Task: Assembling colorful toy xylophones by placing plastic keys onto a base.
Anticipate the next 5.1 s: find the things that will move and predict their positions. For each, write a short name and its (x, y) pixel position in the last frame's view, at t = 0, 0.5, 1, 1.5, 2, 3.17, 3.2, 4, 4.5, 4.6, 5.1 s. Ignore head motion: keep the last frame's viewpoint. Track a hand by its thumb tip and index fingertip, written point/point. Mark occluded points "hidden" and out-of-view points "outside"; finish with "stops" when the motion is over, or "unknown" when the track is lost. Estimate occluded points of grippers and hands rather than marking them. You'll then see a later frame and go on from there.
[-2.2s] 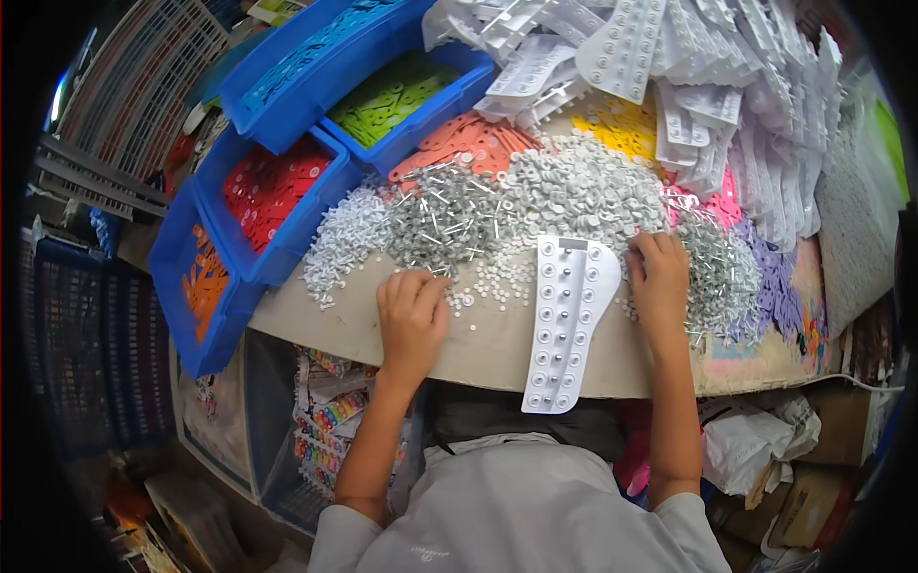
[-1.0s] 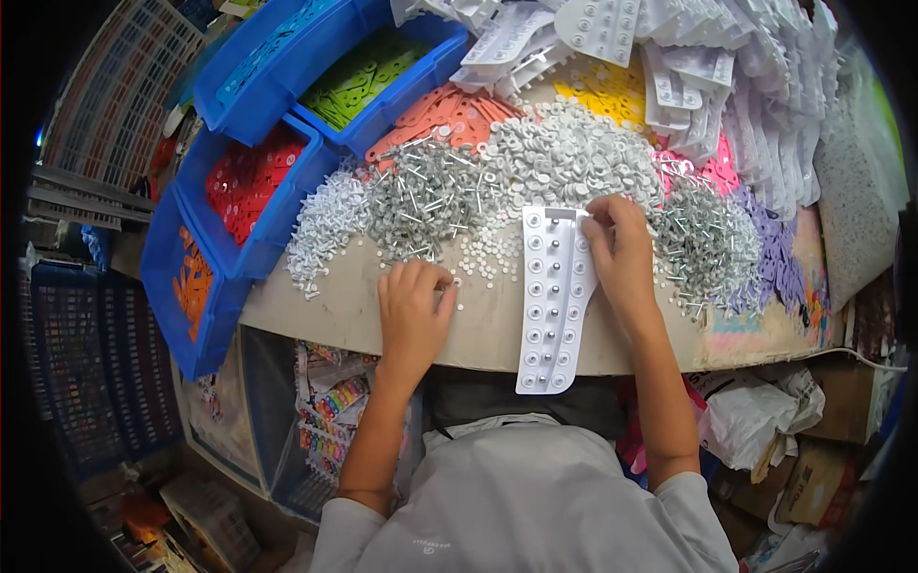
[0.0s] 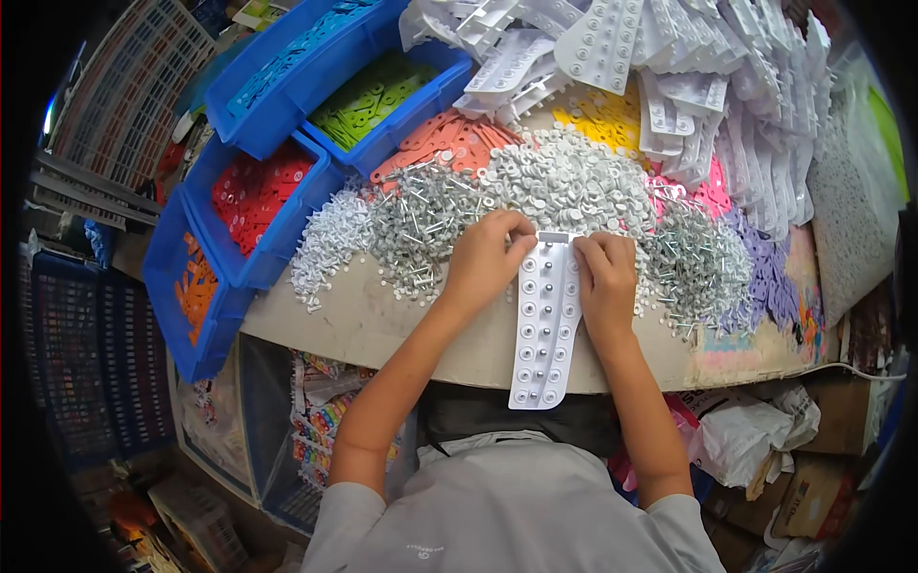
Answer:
left hand: (532, 243)/(529, 240) (496, 233)/(497, 226) (516, 224)/(517, 217) (506, 225)/(505, 215) (532, 263)/(528, 259) (493, 229)/(488, 228) (493, 227)/(487, 225) (504, 241)/(498, 235) (522, 285)/(521, 274) (526, 289)/(526, 279) (532, 287)/(529, 281)
right hand: (581, 252)/(582, 243) (580, 248)/(584, 243) (598, 249)/(602, 248) (617, 262)/(621, 256) (617, 259)/(619, 253) (583, 265)/(585, 260) (584, 264)/(585, 259) (590, 279)/(586, 265) (602, 296)/(593, 269) (601, 292)/(601, 277) (577, 288)/(581, 283)

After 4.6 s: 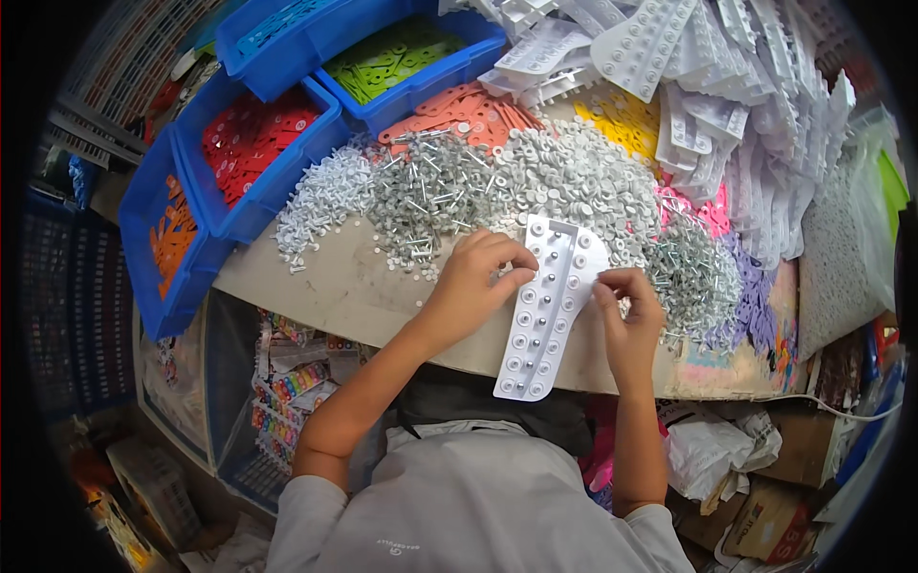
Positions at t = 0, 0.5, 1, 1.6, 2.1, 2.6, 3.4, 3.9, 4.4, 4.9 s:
left hand: (527, 277)/(528, 267) (532, 276)/(529, 269) (514, 236)/(518, 224) (509, 239)/(513, 231) (523, 292)/(521, 280) (540, 304)/(537, 295) (531, 296)/(528, 289) (527, 292)/(520, 286) (513, 200)/(505, 195) (506, 201)/(497, 200)
right hand: (600, 290)/(601, 275) (575, 284)/(580, 279) (578, 288)/(581, 280) (625, 274)/(627, 267) (595, 304)/(596, 300) (572, 305)/(575, 299) (568, 308)/(575, 302) (568, 307)/(574, 302) (583, 306)/(587, 304) (625, 269)/(625, 260)

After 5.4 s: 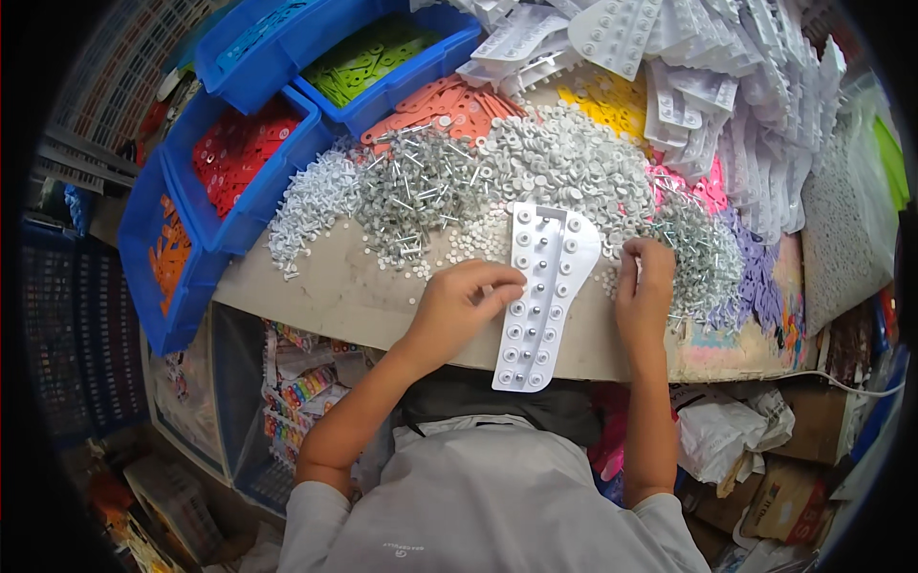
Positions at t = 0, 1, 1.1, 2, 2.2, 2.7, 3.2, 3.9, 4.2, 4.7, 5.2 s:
left hand: (516, 293)/(514, 285) (497, 221)/(497, 210) (496, 202)/(499, 193) (466, 267)/(464, 260) (497, 320)/(496, 311) (521, 335)/(516, 327) (489, 259)/(486, 250) (510, 193)/(508, 187) (520, 232)/(517, 223) (515, 360)/(515, 350) (511, 356)/(508, 347)
right hand: (624, 259)/(625, 253) (563, 317)/(565, 312) (581, 312)/(583, 307) (635, 284)/(637, 280) (611, 306)/(611, 300) (560, 338)/(560, 329) (632, 298)/(637, 292) (620, 308)/(625, 305) (572, 344)/(575, 339) (549, 358)/(556, 351) (546, 358)/(549, 351)

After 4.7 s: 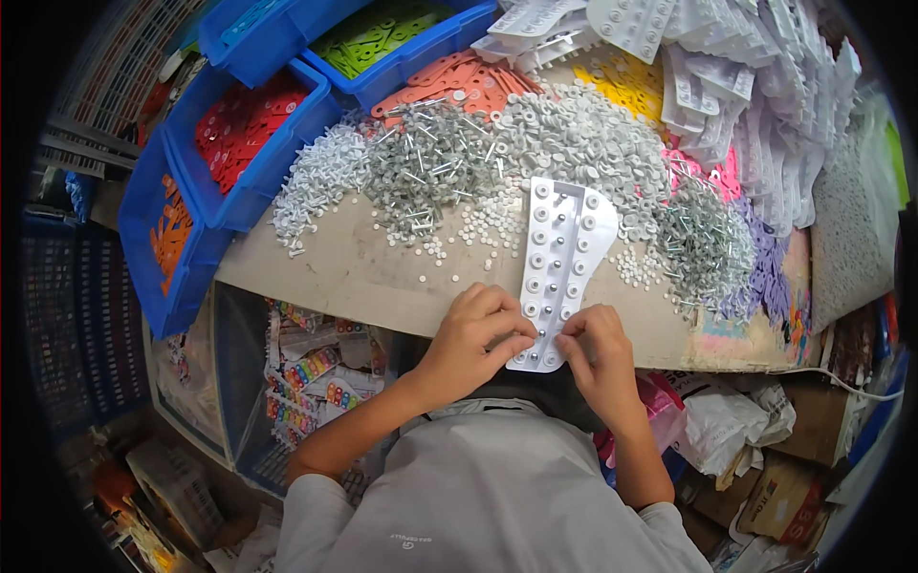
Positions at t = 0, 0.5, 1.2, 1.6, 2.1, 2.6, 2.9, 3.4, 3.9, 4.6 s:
white plastic xylophone base: (554, 275) (552, 273) (554, 274) (554, 274) (554, 274) (554, 274) (559, 274) (570, 263) (552, 290) (552, 290)
left hand: (528, 342)/(528, 331) (523, 338)/(520, 328) (521, 179)/(513, 176) (522, 182)/(520, 175) (524, 327)/(524, 318) (520, 357)/(517, 353) (523, 358)/(518, 353) (535, 354)/(529, 345) (459, 305)/(449, 294) (188, 206)/(185, 195)
right hand: (562, 340)/(570, 333) (558, 340)/(562, 333) (611, 301)/(613, 291) (658, 252)/(662, 249) (655, 256)/(658, 251) (576, 355)/(577, 349) (559, 362)/(561, 357) (565, 357)/(564, 354) (475, 237)/(462, 232) (311, 92)/(314, 89)

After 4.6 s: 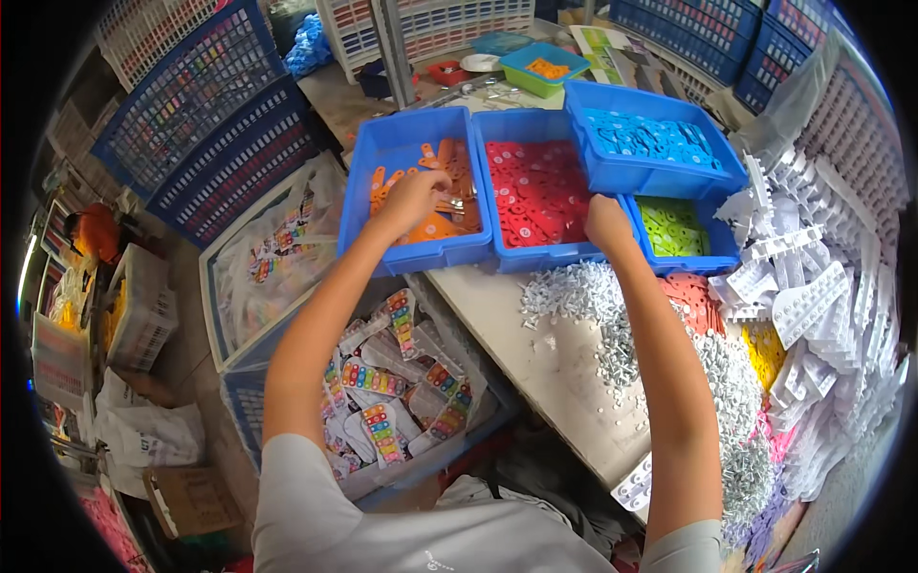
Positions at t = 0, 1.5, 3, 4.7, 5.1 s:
orange xylophone key: hidden (689, 380) (698, 412) stops
blue xylophone key: hidden hidden hidden (705, 367) (694, 417)
green xylophone key: hidden hidden hidden (727, 443) (685, 450)
left hand: (442, 193)/(445, 182) (683, 379)/(675, 381) (671, 139)/(674, 123) (679, 364)/(681, 354) (667, 421)/(671, 412)
right hand: (591, 214)/(592, 213) (684, 423)/(693, 420) (688, 422)/(719, 405) (722, 448)/(723, 447) (680, 454)/(685, 450)

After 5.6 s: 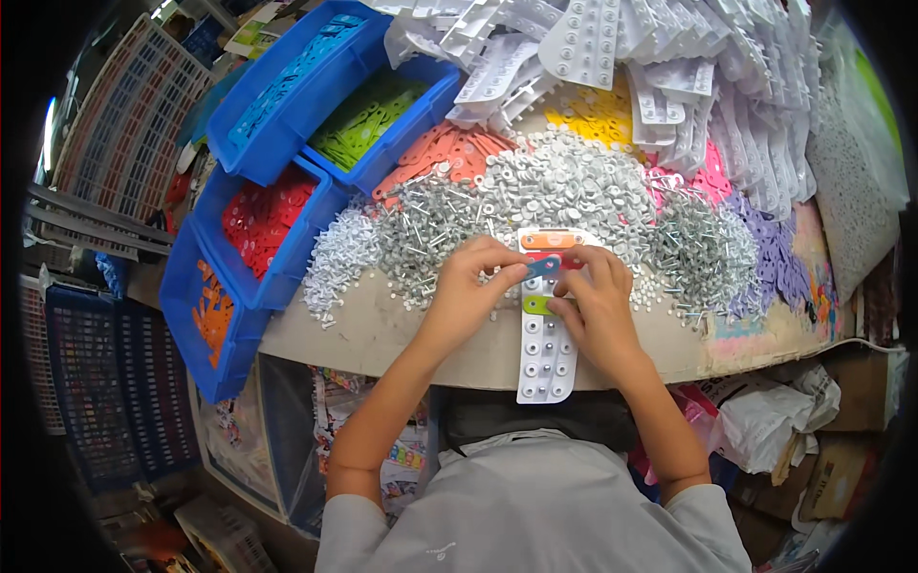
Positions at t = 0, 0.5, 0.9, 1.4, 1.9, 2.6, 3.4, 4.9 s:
blue xylophone key: (535, 269) (560, 279) (555, 282) stops
salmon xylophone key: hidden hidden hidden hidden hidden (507, 287) (496, 303) (549, 325)
yellow xylophone key: hidden hidden hidden hidden hidden (649, 260) (547, 349) (548, 346)
left hand: (522, 275)/(522, 266) (554, 278)/(546, 271) (549, 270)/(541, 259) (414, 169)/(413, 167) (409, 174)/(410, 172) (504, 292)/(504, 293) (497, 303)/(498, 297) (501, 339)/(497, 336)
right hand: (556, 307)/(563, 284) (556, 303)/(594, 242) (556, 304)/(590, 246) (592, 249)/(598, 224) (584, 117)/(583, 118) (644, 256)/(647, 251) (563, 347)/(570, 344) (724, 198)/(722, 191)

